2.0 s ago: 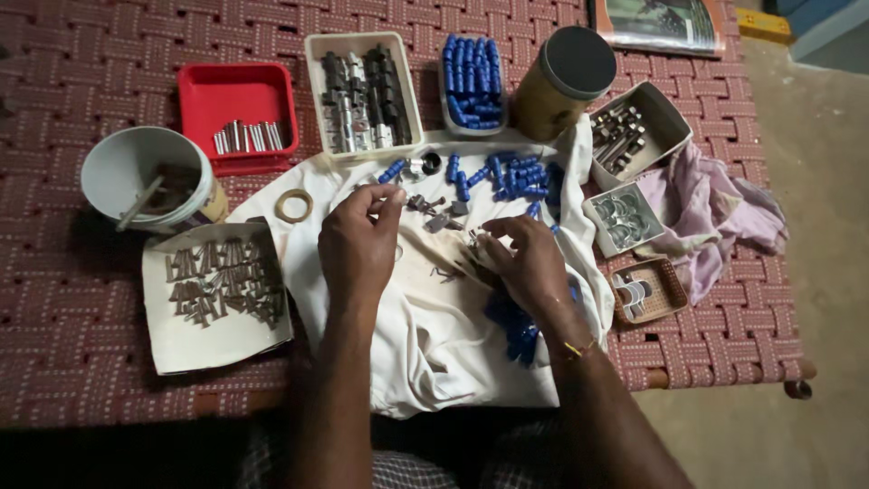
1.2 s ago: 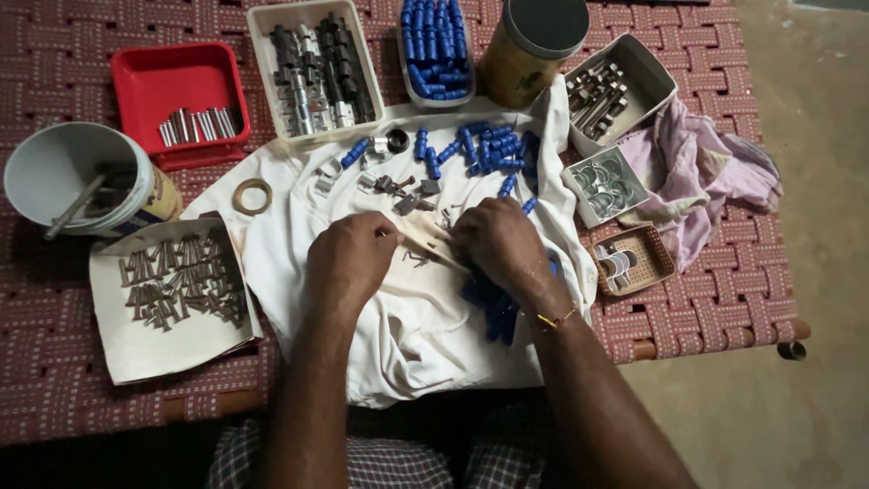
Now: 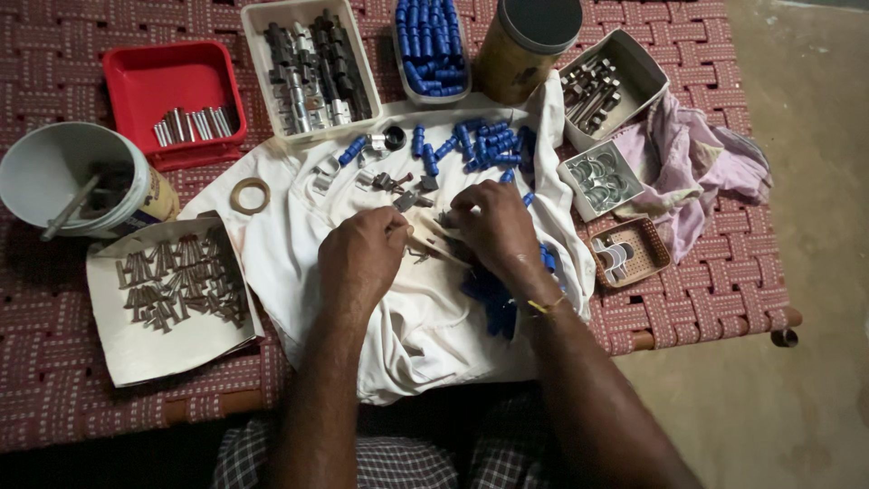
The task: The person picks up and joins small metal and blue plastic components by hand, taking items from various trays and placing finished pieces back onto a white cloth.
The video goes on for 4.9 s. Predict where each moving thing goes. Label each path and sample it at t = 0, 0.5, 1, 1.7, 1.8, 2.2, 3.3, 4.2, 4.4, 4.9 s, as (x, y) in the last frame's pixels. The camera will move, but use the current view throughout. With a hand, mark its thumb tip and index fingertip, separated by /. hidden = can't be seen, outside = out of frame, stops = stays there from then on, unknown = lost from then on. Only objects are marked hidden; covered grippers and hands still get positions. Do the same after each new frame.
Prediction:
blue ribbed plastic piece: (506, 177) (506, 177) (506, 177) (506, 177) (506, 177) (506, 177) (528, 184) (469, 108) (468, 75) (463, 63)
small metal pin: hidden (419, 205) (406, 220) (184, 304) (182, 304) hidden hidden hidden hidden hidden
left hand: (407, 230)/(401, 228) (412, 215)/(414, 209) (398, 232)/(397, 226) (190, 314)/(172, 315) (183, 319)/(165, 320) (199, 293)/(179, 307) (355, 229)/(341, 247) (368, 221)/(355, 228) stops
right hand: (457, 217)/(462, 211) (425, 214)/(414, 221) (416, 227)/(405, 237) (405, 237)/(395, 240) (407, 234)/(398, 238) (434, 210)/(425, 217) (503, 195)/(514, 168) (472, 132)/(482, 123) (472, 95)/(482, 86) (483, 62)/(479, 51)

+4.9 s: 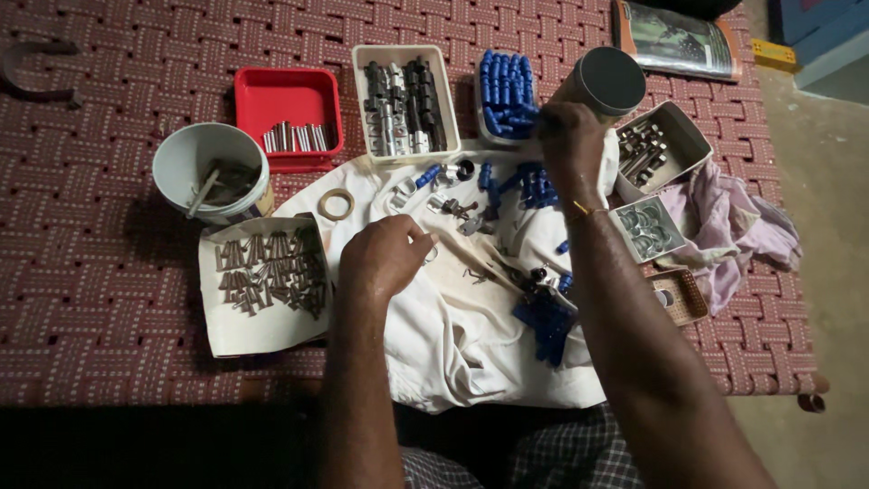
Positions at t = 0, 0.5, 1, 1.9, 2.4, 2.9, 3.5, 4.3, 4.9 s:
blue ribbed plastic piece: hidden hidden hidden (553, 199) (553, 199) (553, 198) (527, 125) stops
left hand: (435, 240)/(418, 246) (440, 238)/(426, 241) (442, 239)/(428, 241) (443, 242)/(429, 245) (448, 242)/(439, 243) stops
right hand: (547, 119)/(545, 110) (544, 116)/(541, 108) (546, 117)/(541, 105) (564, 132)/(563, 124) (535, 204)/(534, 187) (546, 201)/(540, 191) (547, 128)/(543, 121) (544, 131)/(541, 121) (565, 169)/(560, 169)

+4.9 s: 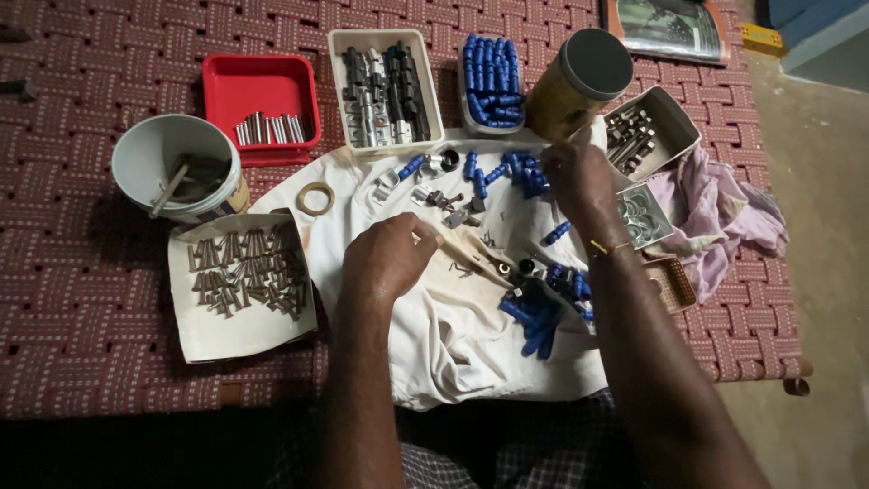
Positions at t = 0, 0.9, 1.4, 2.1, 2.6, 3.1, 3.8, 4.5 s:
blue ribbed plastic piece: (555, 234) (555, 234) (555, 234) (555, 234) (555, 234) (555, 234) (563, 226) (527, 188)
blue ribbed plastic piece: hidden (517, 169) (495, 109) (485, 114) stops
left hand: (438, 239)/(426, 242) (437, 239)/(426, 243) (440, 239)/(426, 245) (439, 244)/(426, 247) (443, 243)/(429, 248) (445, 252)/(433, 253) (443, 256)/(422, 263) (488, 241)/(466, 249)
right hand: (552, 160)/(547, 160) (505, 177)/(514, 161) (496, 118)/(500, 111) (499, 115)/(488, 109) (561, 175)/(567, 176) (582, 215)/(582, 211) (543, 228)/(549, 229) (526, 212)/(534, 195)

